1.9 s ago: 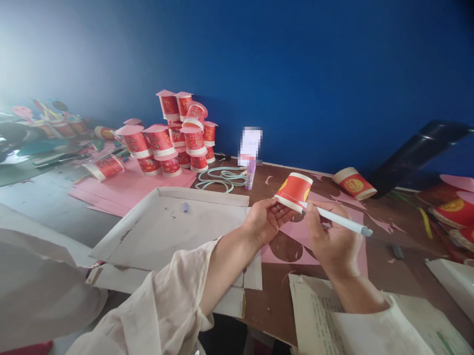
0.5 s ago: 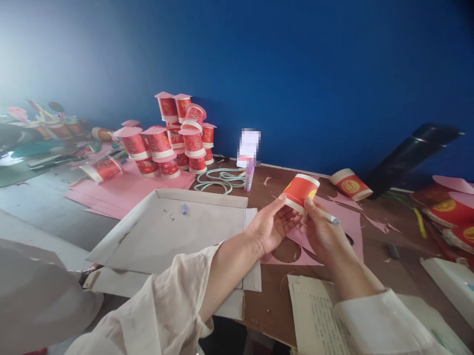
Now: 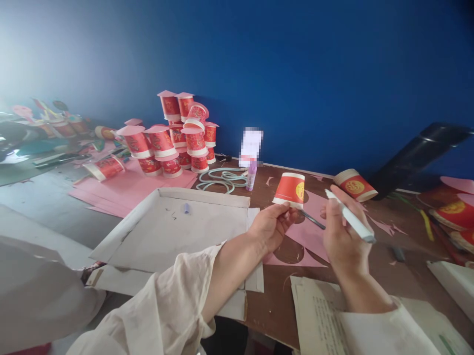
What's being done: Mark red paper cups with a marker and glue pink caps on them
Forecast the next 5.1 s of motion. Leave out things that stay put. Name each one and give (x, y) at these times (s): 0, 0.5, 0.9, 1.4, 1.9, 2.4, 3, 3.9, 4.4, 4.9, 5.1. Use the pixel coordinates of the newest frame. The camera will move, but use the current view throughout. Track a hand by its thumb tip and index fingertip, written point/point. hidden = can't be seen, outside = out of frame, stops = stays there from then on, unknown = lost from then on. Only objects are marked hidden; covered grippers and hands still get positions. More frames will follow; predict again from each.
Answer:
red paper cup with gold emblem: (290, 190) (289, 190) (292, 189) (293, 189) (293, 189) (293, 189) (293, 188) (302, 196) (301, 196) (301, 195) (300, 191)
white marker pen: (350, 216) (335, 226) (333, 225) (331, 223) (331, 222) (331, 223) (329, 224) (332, 219) (334, 222) (338, 222) (340, 222)
left hand: (288, 203)/(290, 203) (290, 204)/(293, 206) (295, 204)/(295, 207) (298, 204)/(296, 208) (296, 204)/(296, 209) (298, 202)/(295, 209) (296, 202)/(295, 206) (304, 209)/(305, 212) (299, 208)/(300, 209) (297, 207)/(299, 207) (295, 206)/(297, 205)
right hand: (333, 200)/(331, 188) (306, 208)/(303, 202) (305, 209)/(303, 202) (305, 209)/(303, 202) (305, 209)/(302, 203) (304, 209)/(302, 204) (301, 211)/(297, 206) (311, 198)/(297, 202) (315, 196)/(293, 200) unknown

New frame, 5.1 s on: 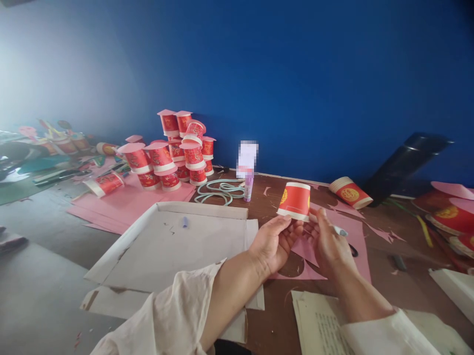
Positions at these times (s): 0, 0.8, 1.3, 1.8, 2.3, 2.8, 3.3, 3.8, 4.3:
left hand: (292, 216)/(293, 216) (298, 216)/(296, 220) (301, 218)/(301, 221) (302, 219)/(303, 222) (302, 220)/(302, 225) (301, 220)/(302, 227) stops
right hand: (320, 208)/(304, 207) (309, 219)/(311, 217) (306, 221)/(307, 219) (306, 221)/(307, 219) (306, 221)/(306, 219) (305, 222)/(305, 223) (302, 222)/(303, 224) (305, 222)/(306, 222) (308, 220)/(308, 220)

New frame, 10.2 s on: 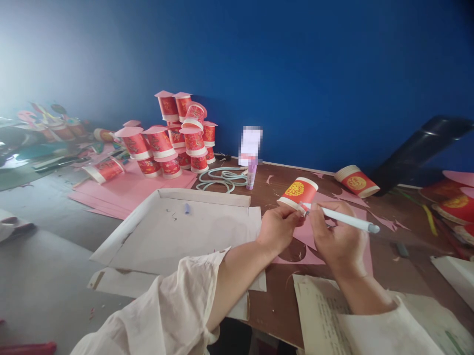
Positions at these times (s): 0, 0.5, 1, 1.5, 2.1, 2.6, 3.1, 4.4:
red paper cup with gold emblem: (299, 194) (297, 193) (297, 194) (297, 195) (299, 195) (298, 196) (301, 196) (299, 173)
white marker pen: (342, 218) (341, 217) (343, 218) (343, 217) (339, 217) (349, 220) (343, 218) (327, 192)
left hand: (301, 211)/(308, 215) (299, 212)/(305, 219) (300, 211)/(307, 217) (302, 212)/(306, 218) (300, 214)/(305, 221) (300, 209)/(303, 214) (304, 208)/(306, 213) (303, 187)/(307, 190)
right hand: (314, 205)/(314, 208) (313, 208)/(313, 213) (314, 206)/(315, 210) (315, 204)/(317, 209) (310, 208)/(311, 214) (319, 206)/(319, 209) (315, 205)/(315, 209) (308, 185)/(308, 187)

